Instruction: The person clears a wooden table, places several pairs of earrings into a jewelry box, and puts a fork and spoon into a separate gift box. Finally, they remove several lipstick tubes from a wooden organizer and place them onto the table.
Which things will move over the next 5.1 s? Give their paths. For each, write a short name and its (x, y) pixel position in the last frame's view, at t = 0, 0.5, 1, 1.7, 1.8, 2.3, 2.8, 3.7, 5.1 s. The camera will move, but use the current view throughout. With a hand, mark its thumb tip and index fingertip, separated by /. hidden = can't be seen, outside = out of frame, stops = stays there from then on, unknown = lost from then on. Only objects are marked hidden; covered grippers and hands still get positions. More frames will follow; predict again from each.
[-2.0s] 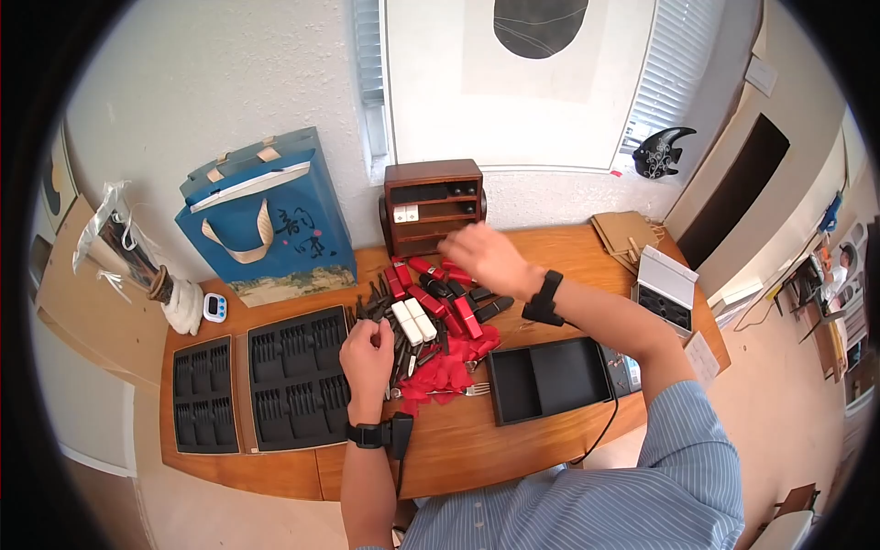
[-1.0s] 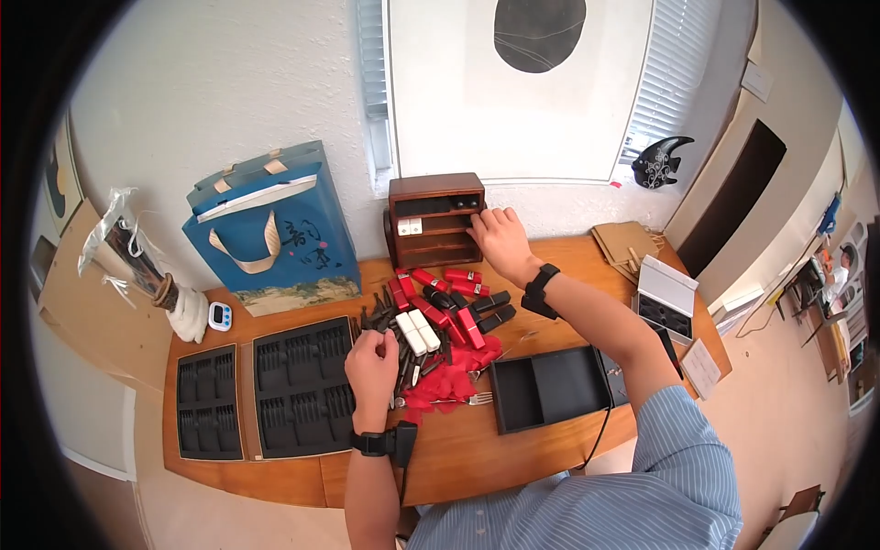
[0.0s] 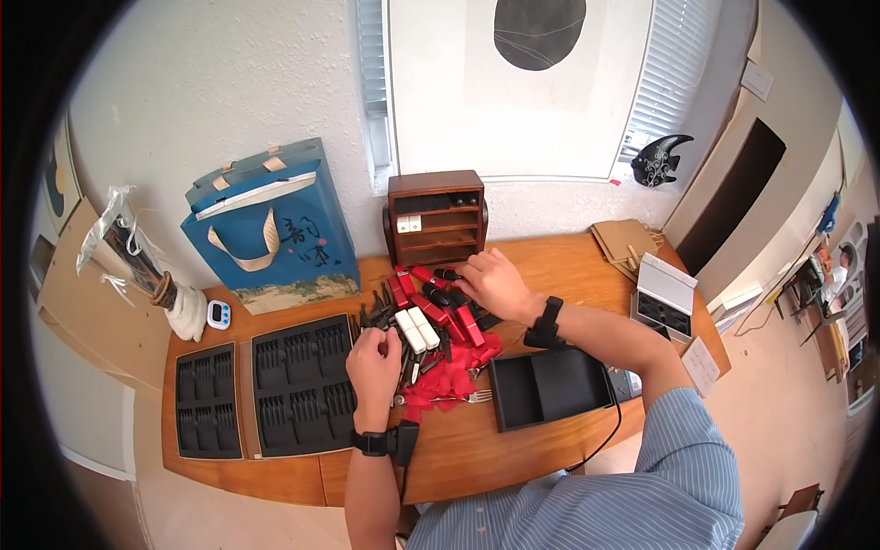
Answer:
pair of round black lipstick tubes: (466, 199) (466, 199) (463, 200) (460, 200) (460, 201) (461, 200) (464, 208) (447, 263) (424, 279)
right hand: (461, 284)/(461, 275) (453, 290)/(455, 281) (467, 215)/(462, 200) (464, 216)/(454, 196) (465, 215)/(454, 195) (473, 218)/(459, 198) (485, 229)/(478, 208) (449, 258)/(453, 247) (423, 250)/(428, 229)

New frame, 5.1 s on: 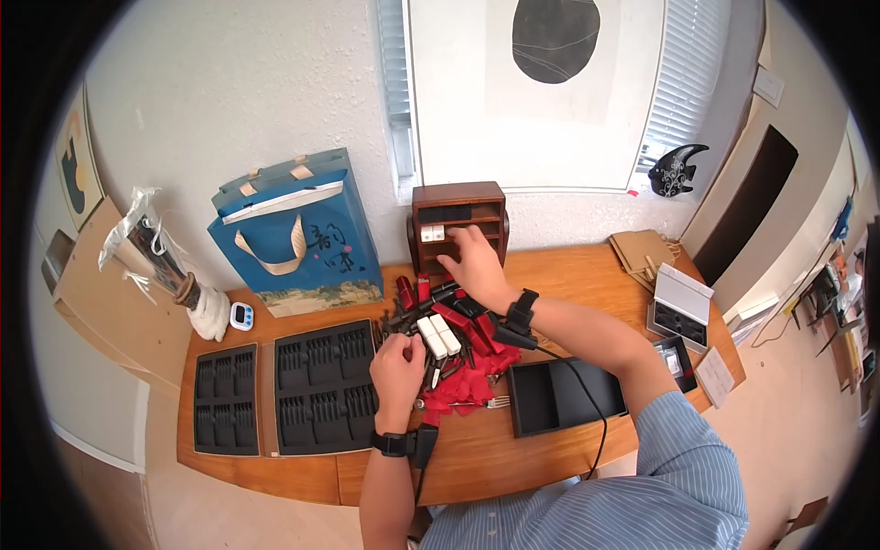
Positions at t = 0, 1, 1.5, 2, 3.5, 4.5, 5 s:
white lipstick tube: (426, 234) (490, 271) (479, 306) stops
white lipstick tube: (439, 232) (501, 276) (487, 298) (490, 282) stops
pair of textured black lipstick tubes: (458, 213) (458, 213) (458, 213) (458, 213) (531, 253) hidden hidden
right hand: (446, 259)/(451, 238) (498, 262)/(497, 251) (474, 294)/(462, 286) (492, 265)/(485, 259) (534, 262)/(534, 244) (469, 249)/(456, 228) (443, 231)/(436, 217)

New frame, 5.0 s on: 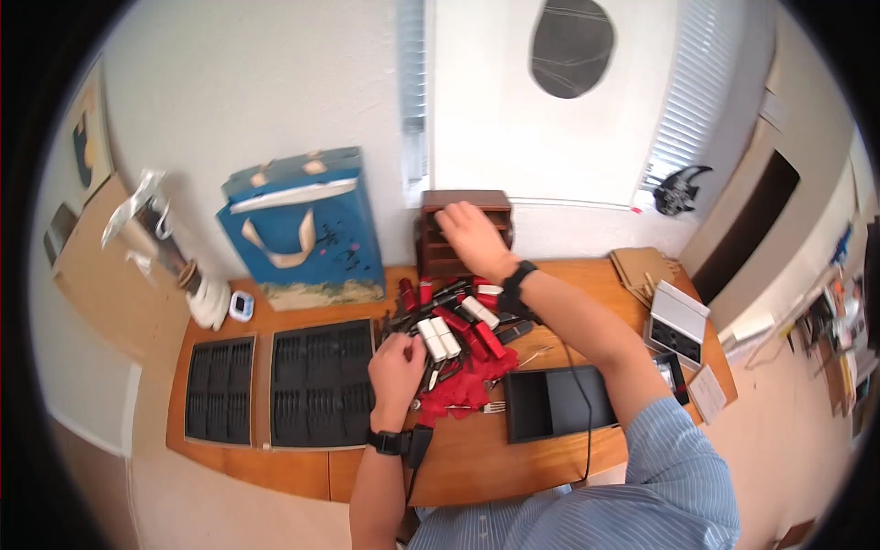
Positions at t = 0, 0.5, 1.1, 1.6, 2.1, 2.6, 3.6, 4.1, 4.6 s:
pair of textured black lipstick tubes: (439, 220) (545, 283) (544, 304) stops
black two-compartment box: (564, 403) (564, 403) (564, 403) (564, 403) (563, 401) (560, 403) (560, 410) (544, 430) (542, 430)
left hand: (419, 338)/(409, 352) (414, 336)/(404, 352) (416, 337)/(406, 352) (419, 338)/(409, 353) (453, 354)/(443, 368) (501, 381)/(491, 390) (496, 408)/(484, 410) (505, 391)/(490, 396) (508, 396)/(485, 403)
right hand: (450, 235)/(444, 222) (554, 284)/(560, 274) (571, 315)/(573, 315) (592, 382)/(593, 369) (558, 438)/(562, 420) (554, 442)/(568, 434) (555, 450)/(569, 438) (541, 476)/(557, 463) (535, 475)/(550, 464)

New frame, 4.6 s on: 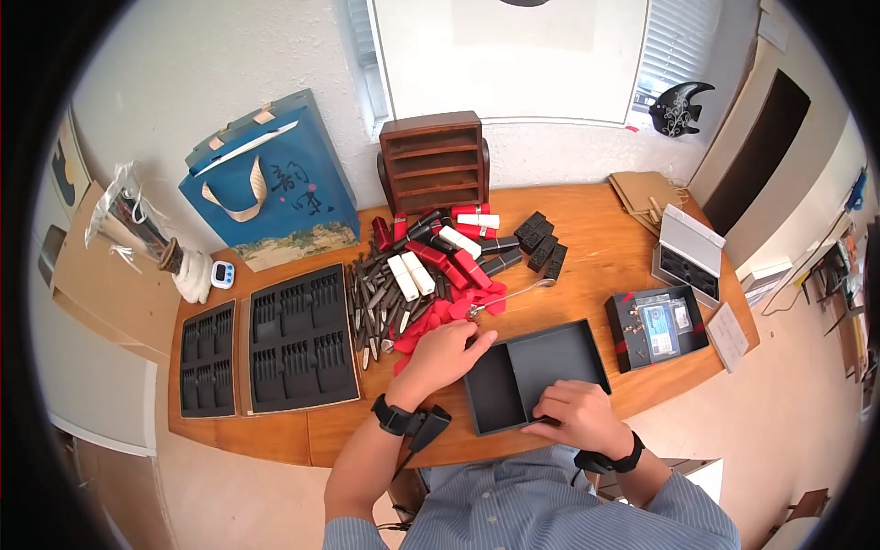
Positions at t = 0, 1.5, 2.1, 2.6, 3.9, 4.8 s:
black two-compartment box: (536, 377) (534, 381) (519, 388) (521, 411) (534, 403) (516, 397)
black box lid with red ribbon: (657, 327) (657, 327) (657, 327) (657, 327) (657, 327) (628, 317)
left hand: (492, 337)/(469, 347) (500, 358)/(496, 344) (490, 377)/(509, 342) (493, 387)/(517, 335) (473, 360)/(473, 352) (449, 361)/(462, 351)
right hand: (526, 431)/(544, 419) (528, 431)/(549, 421) (519, 446)/(542, 429) (534, 420)/(559, 409) (589, 371)/(572, 346) (599, 361)/(599, 339)

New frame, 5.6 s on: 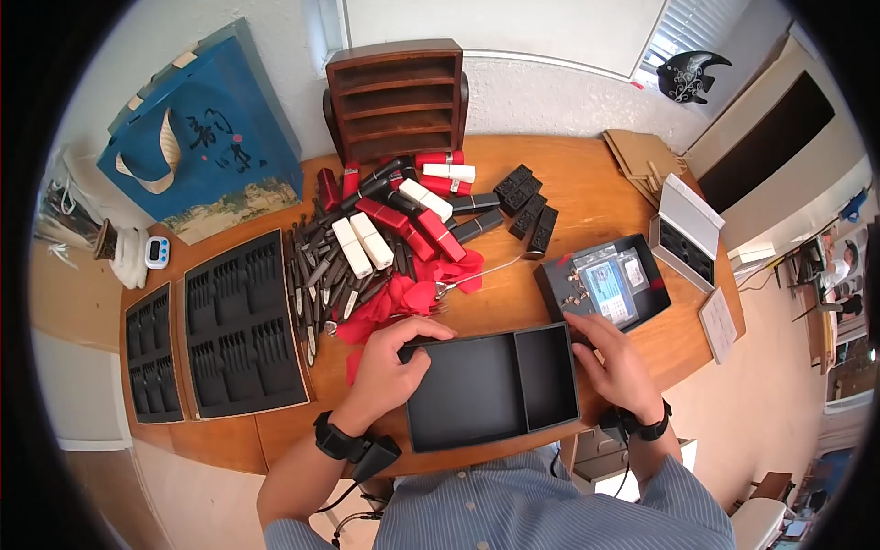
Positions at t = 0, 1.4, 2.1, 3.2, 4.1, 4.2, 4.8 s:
blue tickets in a clear plastic sleeve: (606, 289) (606, 289) (596, 294) (632, 263) (459, 374) (455, 380) (454, 386)
left hand: (418, 355)/(445, 338) (407, 354)/(438, 338) (392, 352)/(410, 345) (394, 348)/(410, 347) (406, 351)/(424, 338) stops
right hand: (579, 349)/(568, 315) (610, 266)/(622, 256) (608, 270)/(616, 260) (647, 224)/(645, 224) (519, 399)/(495, 365) (512, 413)/(492, 381) (497, 459)/(480, 417)

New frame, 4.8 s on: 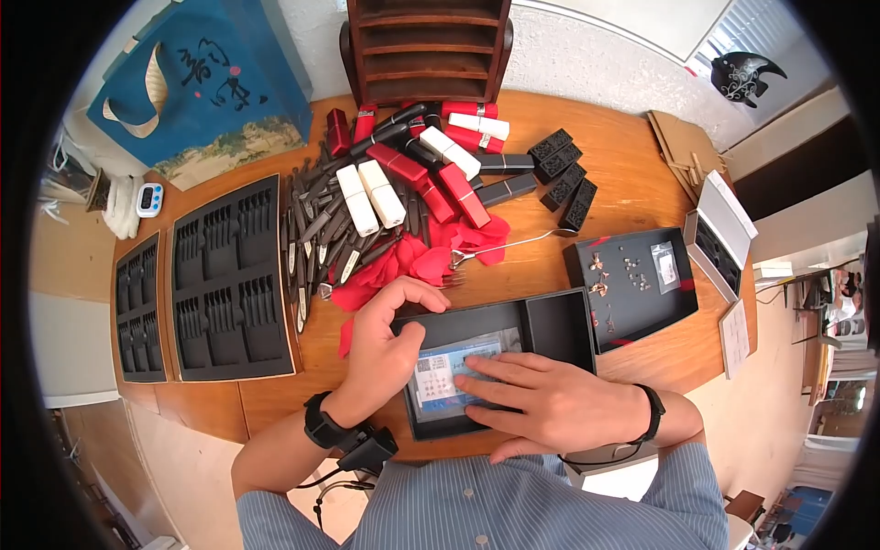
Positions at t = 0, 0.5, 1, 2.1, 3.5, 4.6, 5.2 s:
black two-compartment box: (498, 364) (495, 397) (507, 412) (510, 381) (498, 371) (492, 362) (492, 362)
blue tickets in a clear plastic sleeve: (461, 371) (518, 350) stops
small clear bag with a white card: (665, 267) (665, 267) (665, 267) (665, 267) (666, 268) (483, 382) (468, 402)
left hand: (414, 330)/(436, 310) (417, 396)/(429, 345) (459, 417)/(449, 356) (427, 345)/(416, 327) (437, 333)/(441, 316) (491, 448)/(500, 343) (481, 412)/(504, 386)
right hand: (499, 461)/(487, 412) (531, 439)/(501, 400) (526, 409)/(504, 387) (558, 336)/(559, 323) (668, 266)/(672, 249) (542, 384)/(538, 368) (525, 422)/(508, 398)

